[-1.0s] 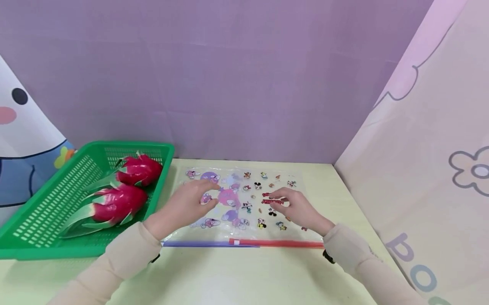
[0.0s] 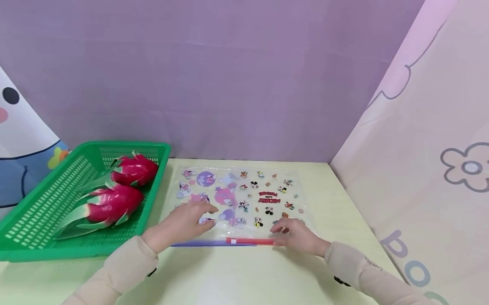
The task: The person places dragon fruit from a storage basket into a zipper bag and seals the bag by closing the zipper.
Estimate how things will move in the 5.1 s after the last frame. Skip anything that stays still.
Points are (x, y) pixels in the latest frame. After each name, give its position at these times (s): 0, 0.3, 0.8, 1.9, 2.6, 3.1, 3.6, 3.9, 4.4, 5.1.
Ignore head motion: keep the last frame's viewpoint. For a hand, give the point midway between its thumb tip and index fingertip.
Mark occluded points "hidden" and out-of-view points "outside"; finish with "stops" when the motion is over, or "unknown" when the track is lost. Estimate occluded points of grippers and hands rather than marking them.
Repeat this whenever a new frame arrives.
clear zipper bag with red seal: (268, 203) (269, 203) (268, 202) (258, 199) (253, 203) (249, 197) (251, 193) (250, 193) (250, 193) (244, 199)
left hand: (215, 219) (216, 221) (213, 223) (231, 209) (230, 201) (215, 201) (203, 207) (200, 205) (208, 201) (217, 206)
right hand: (270, 240) (273, 240) (271, 238) (245, 215) (242, 206) (260, 189) (273, 179) (272, 177) (266, 177) (251, 182)

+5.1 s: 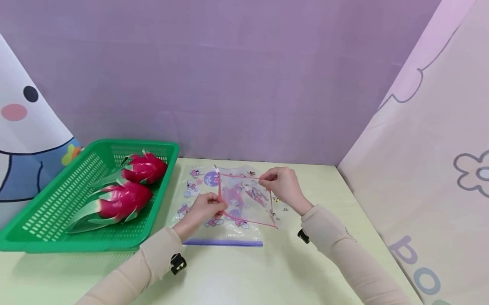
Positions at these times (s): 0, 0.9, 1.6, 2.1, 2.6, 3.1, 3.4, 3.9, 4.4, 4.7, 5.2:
clear zipper bag with red seal: (251, 198) (259, 198) stops
pink dragon fruit with green leaves: (121, 202) (121, 202) (121, 202) (121, 202) (123, 201) (125, 200) (126, 200) (126, 201) (125, 202) (124, 195) (117, 189)
left hand: (224, 206) (205, 221) (156, 200) (112, 199) (114, 201) (118, 203) (119, 202) (118, 204) (117, 205) (117, 201) (109, 195)
right hand: (258, 182) (264, 184) stops

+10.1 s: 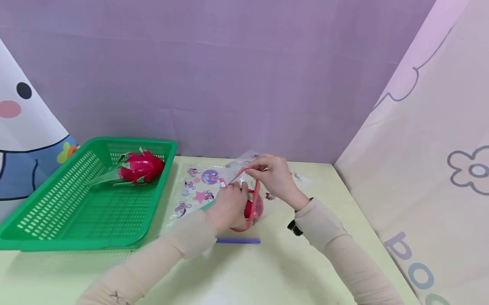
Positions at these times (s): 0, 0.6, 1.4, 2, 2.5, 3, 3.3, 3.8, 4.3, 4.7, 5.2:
clear zipper bag with red seal: (261, 188) (257, 194) (255, 196) (257, 196) (260, 195) (261, 196) (262, 195) (262, 197) (259, 196) (258, 189) (266, 169)
pink dragon fruit with green leaves: (248, 206) (250, 206) (248, 207) (248, 207) (257, 204) (263, 202) (264, 200) (263, 202) (261, 200) (264, 194) (266, 176)
left hand: (246, 203) (248, 206) (237, 187) (234, 190) (230, 183) (230, 179) (228, 178) (226, 178) (225, 177) (223, 177) (228, 158)
right hand: (244, 172) (251, 169) (256, 166) (259, 166) (262, 165) (270, 180) (278, 202) (277, 231) (276, 230) (285, 206) (303, 168)

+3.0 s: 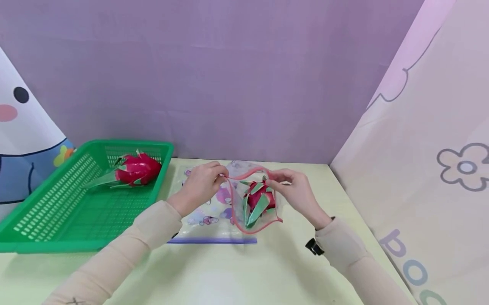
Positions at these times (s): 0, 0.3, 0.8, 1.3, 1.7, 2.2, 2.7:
clear zipper bag with red seal: (257, 196) (257, 195) (257, 197) (255, 195) (253, 189) (261, 169) (263, 162)
pink dragon fruit with green leaves: (259, 202) (259, 200) (258, 202) (257, 199) (259, 193) (261, 176) (261, 173)
left hand: (226, 179) (224, 178) (222, 178) (221, 177) (219, 177) (223, 159) (227, 136)
right hand: (265, 180) (273, 201) (273, 230) (272, 228) (280, 205) (297, 167) (302, 142)

